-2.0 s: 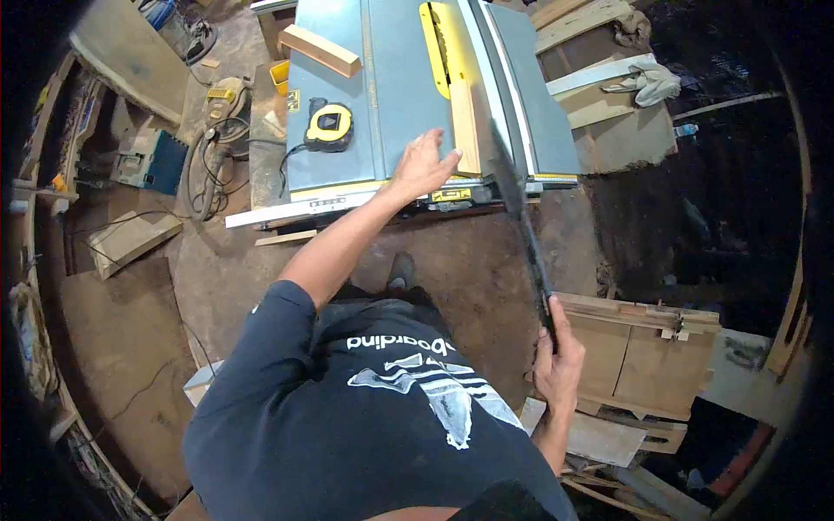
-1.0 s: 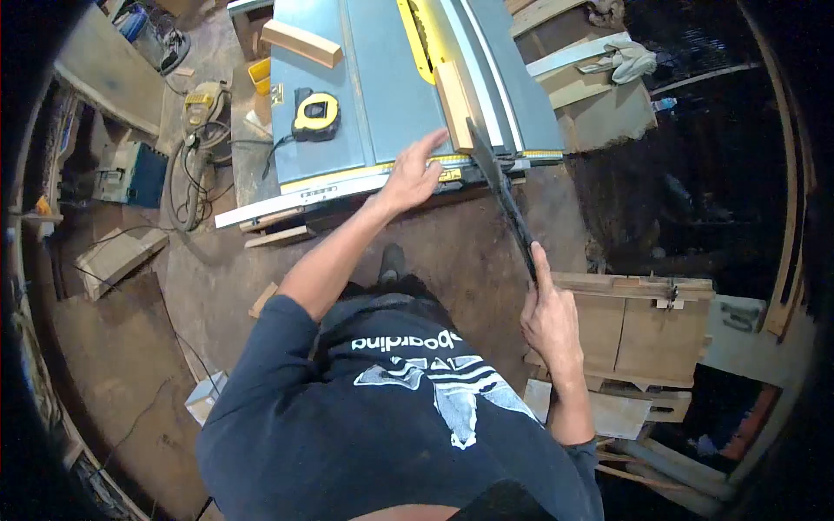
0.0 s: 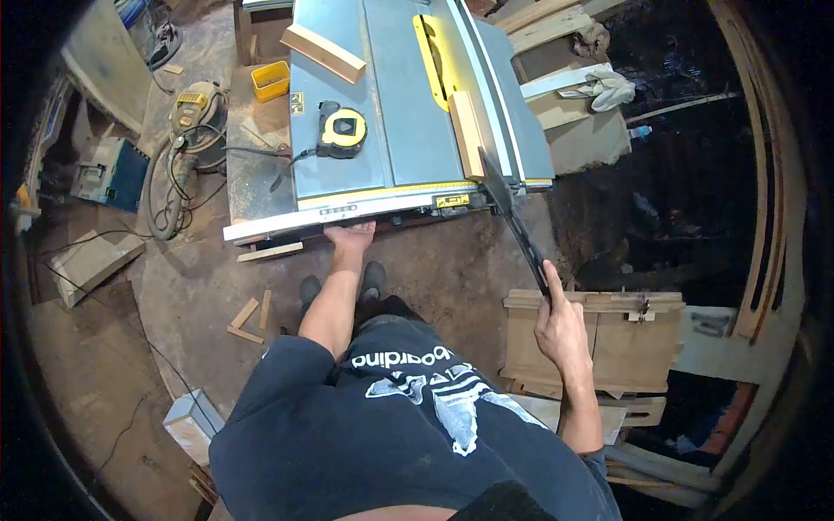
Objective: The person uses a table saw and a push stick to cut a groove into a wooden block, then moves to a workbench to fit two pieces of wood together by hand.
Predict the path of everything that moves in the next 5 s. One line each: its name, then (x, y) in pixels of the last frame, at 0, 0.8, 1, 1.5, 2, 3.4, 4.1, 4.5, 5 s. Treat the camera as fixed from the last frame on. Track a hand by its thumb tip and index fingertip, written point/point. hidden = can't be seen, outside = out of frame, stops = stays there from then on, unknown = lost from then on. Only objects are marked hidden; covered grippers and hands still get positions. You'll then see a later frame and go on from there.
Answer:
black plastic push stick: (513, 220) (517, 217) (517, 214) (516, 192) (514, 173) (506, 151) stops
grooved wooden block: (468, 134) (471, 129) (471, 126) (468, 110) (462, 95) (449, 82) (449, 77) stops
left hand: (325, 215)/(354, 210) (459, 162)/(457, 133) (459, 160)/(457, 131) (458, 144)/(453, 115) (455, 132)/(450, 103) (399, 212)/(401, 216) (429, 217)/(423, 210) (407, 225)/(397, 221) (425, 233)/(409, 233)
right hand: (546, 305)/(551, 259) (547, 298)/(553, 254) (547, 296)/(553, 253) (551, 268)/(552, 228) (551, 246)/(551, 204) (549, 214)/(545, 177) stops

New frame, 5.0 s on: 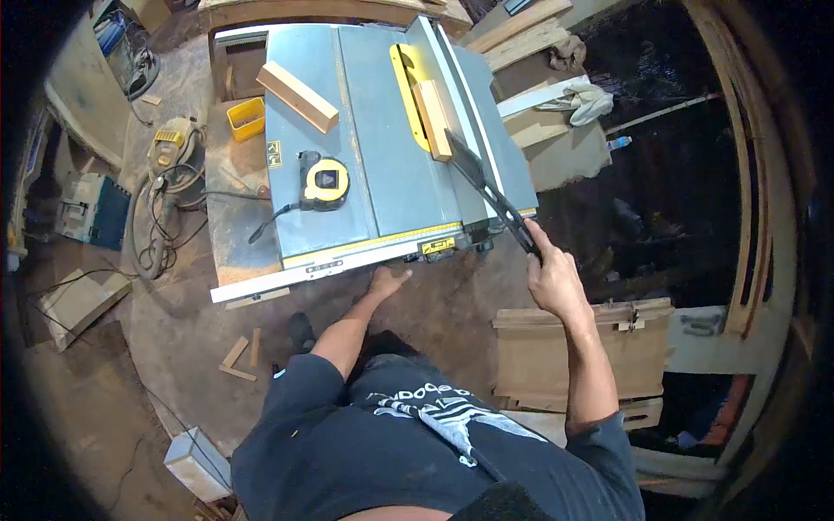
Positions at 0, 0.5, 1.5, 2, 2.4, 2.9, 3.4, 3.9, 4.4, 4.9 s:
black plastic push stick: (494, 195) (490, 186) (485, 163) (480, 151) (478, 143) (474, 130) (472, 120) (469, 98) (463, 65) (491, 50)
grooved wooden block: (435, 120) (433, 115) (427, 98) (422, 89) (419, 82) (415, 74) (411, 67) (406, 53) (427, 33) (472, 31)
left hand: (412, 272)/(396, 272) (377, 294)/(368, 297) (315, 256)/(329, 250) (314, 256)/(328, 250) (311, 260)/(327, 251) (310, 261)/(328, 251) (312, 263)/(328, 253) (301, 274)/(323, 272) (170, 383)/(174, 375) unknown
right hand: (536, 259)/(532, 222) (531, 251)/(529, 215) (529, 219)/(522, 187) (524, 205)/(518, 175) (522, 192)/(515, 159) (515, 176)/(510, 145) (518, 162)/(503, 129) (514, 127)/(495, 102) (488, 83)/(482, 86) (508, 72)/(504, 86)

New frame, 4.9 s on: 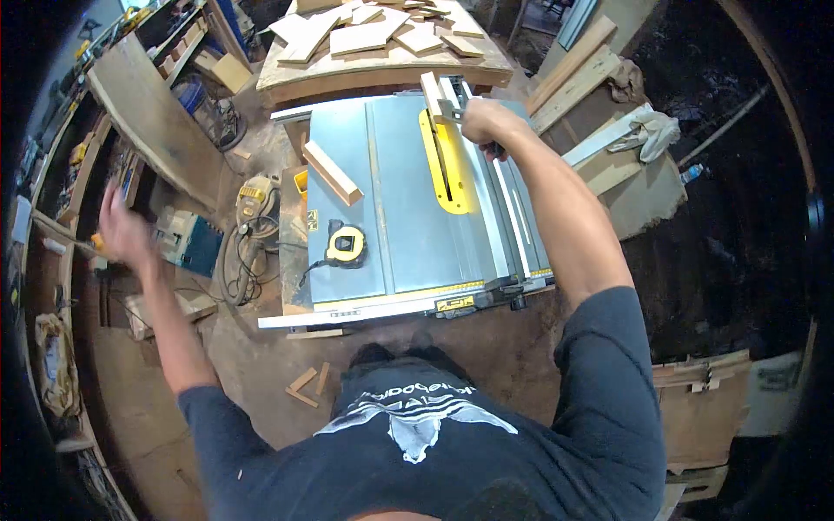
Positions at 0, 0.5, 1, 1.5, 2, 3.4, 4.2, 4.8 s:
black plastic push stick: (468, 107) (452, 108) (450, 95) (554, 153) (574, 242) (574, 231) stops
grooved wooden block: (434, 96) (414, 79) (440, 99) (428, 11) (552, 185) (549, 230) (545, 244) (541, 248)
left hand: (119, 193)/(114, 183) (398, 53)/(388, 58) (433, 71)/(427, 75) outside (567, 243)/(576, 241) (710, 370)/(707, 366) (723, 374)/(724, 362) (678, 396)/(680, 389)
right hand: (481, 127)/(481, 142) (474, 123)/(468, 108) (484, 121)/(478, 100) (568, 219)/(574, 201) (574, 283)/(584, 264) (563, 269)/(574, 252) (557, 279)/(569, 272) (547, 287)/(562, 278)

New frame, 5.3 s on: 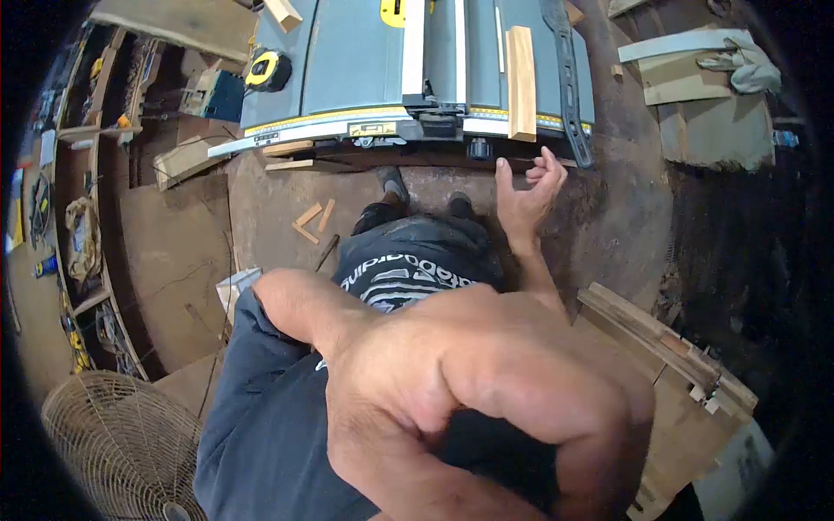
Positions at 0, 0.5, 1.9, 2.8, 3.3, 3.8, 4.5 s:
black plastic push stick: (568, 72) (568, 72) (568, 72) (568, 72) (568, 72) (555, 47) (555, 67)
grooved wooden block: (283, 12) (283, 12) (283, 12) (283, 12) (283, 12) (276, 3) (381, 95)
left hand: outside/(562, 520) (428, 208)/(431, 195) (431, 201)/(430, 179) (417, 196)/(414, 175) (231, 15)/(230, 25) outside/(271, 6) (375, 98)/(368, 89)
right hand: (502, 163)/(546, 147) (535, 158)/(515, 156) (526, 128)/(528, 128) (505, 130)/(535, 121) (549, 168)/(581, 158) (565, 136)/(580, 99) (523, 113)/(560, 104)

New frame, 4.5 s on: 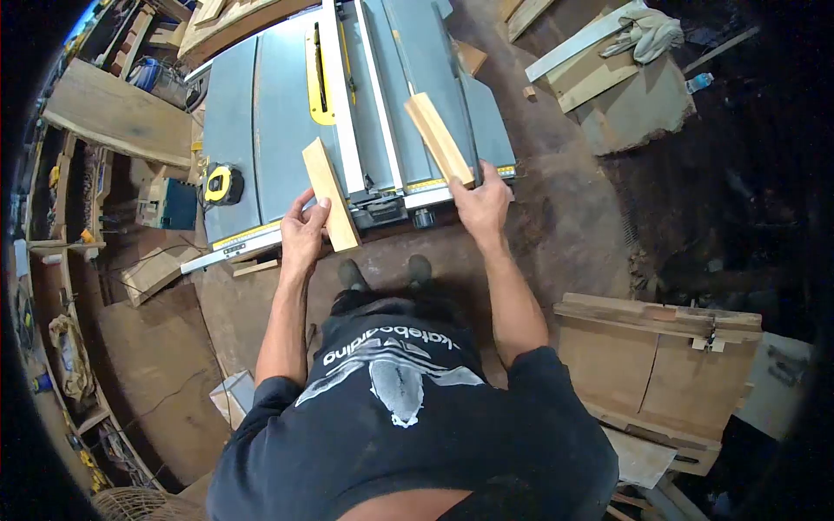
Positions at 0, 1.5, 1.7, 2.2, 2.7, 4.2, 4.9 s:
black plastic push stick: (469, 130) (532, 129) (531, 129) (475, 110) (358, 282) (327, 262) (324, 259)
grooved wooden block: (439, 139) (458, 135) (458, 135) (438, 127) stops
grooved wooden block: (330, 195) (300, 206) (302, 204) (341, 157) (343, 149) (301, 157) (276, 168)
left hand: (326, 199)/(317, 190) (293, 213)/(282, 199) (294, 211)/(283, 196) (328, 160)/(317, 148) (327, 152)/(325, 145) (321, 173)/(326, 155) (273, 241)/(303, 238)
right hand: (452, 179)/(481, 160) (477, 172)/(496, 171) (477, 172)/(496, 172) (452, 198)/(469, 172) (389, 385)/(381, 343) (341, 359)/(335, 309) (337, 353)/(328, 305)

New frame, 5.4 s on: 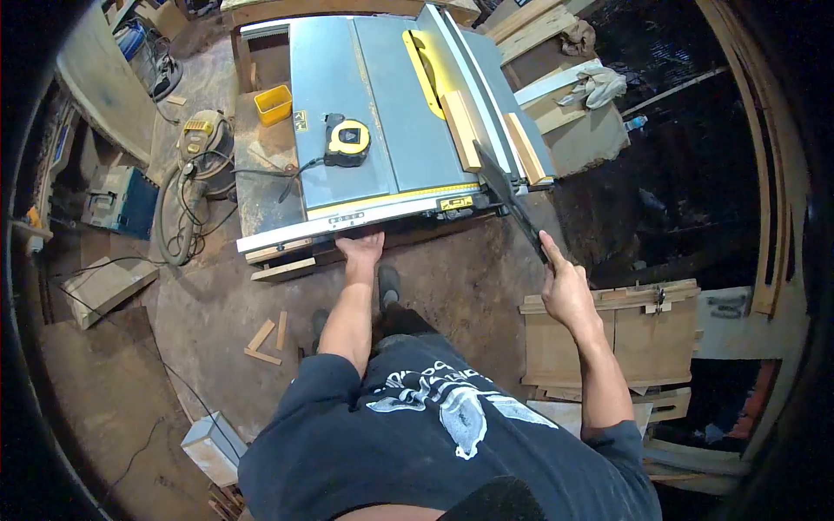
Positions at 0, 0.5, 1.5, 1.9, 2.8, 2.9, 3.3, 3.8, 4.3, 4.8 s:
black plastic push stick: (513, 206) (509, 186) (505, 160) (503, 152) (494, 131) (495, 128) (491, 120) (489, 112) (483, 103) (476, 92)
grooved wooden block: (461, 130) (457, 117) (446, 97) (444, 89) (436, 76) (435, 75) (434, 69) (431, 62) (426, 57) (419, 49)
left hand: (335, 226)/(363, 221) (344, 232)/(359, 238) (386, 229)/(389, 227) (413, 228)/(416, 223) (413, 223)/(415, 218) (410, 225)/(413, 221) (383, 237)/(386, 235) (349, 233)/(364, 235) (339, 234)/(364, 234) (333, 226)/(358, 220)
right hand: (552, 269)/(545, 233) (551, 247)/(543, 210) (547, 213)/(537, 181) (546, 200)/(536, 171) (539, 173)/(527, 145) (536, 169)/(525, 142) (530, 160)/(521, 135) (522, 145)/(515, 122) (522, 138)/(508, 111) (517, 126)/(503, 102)

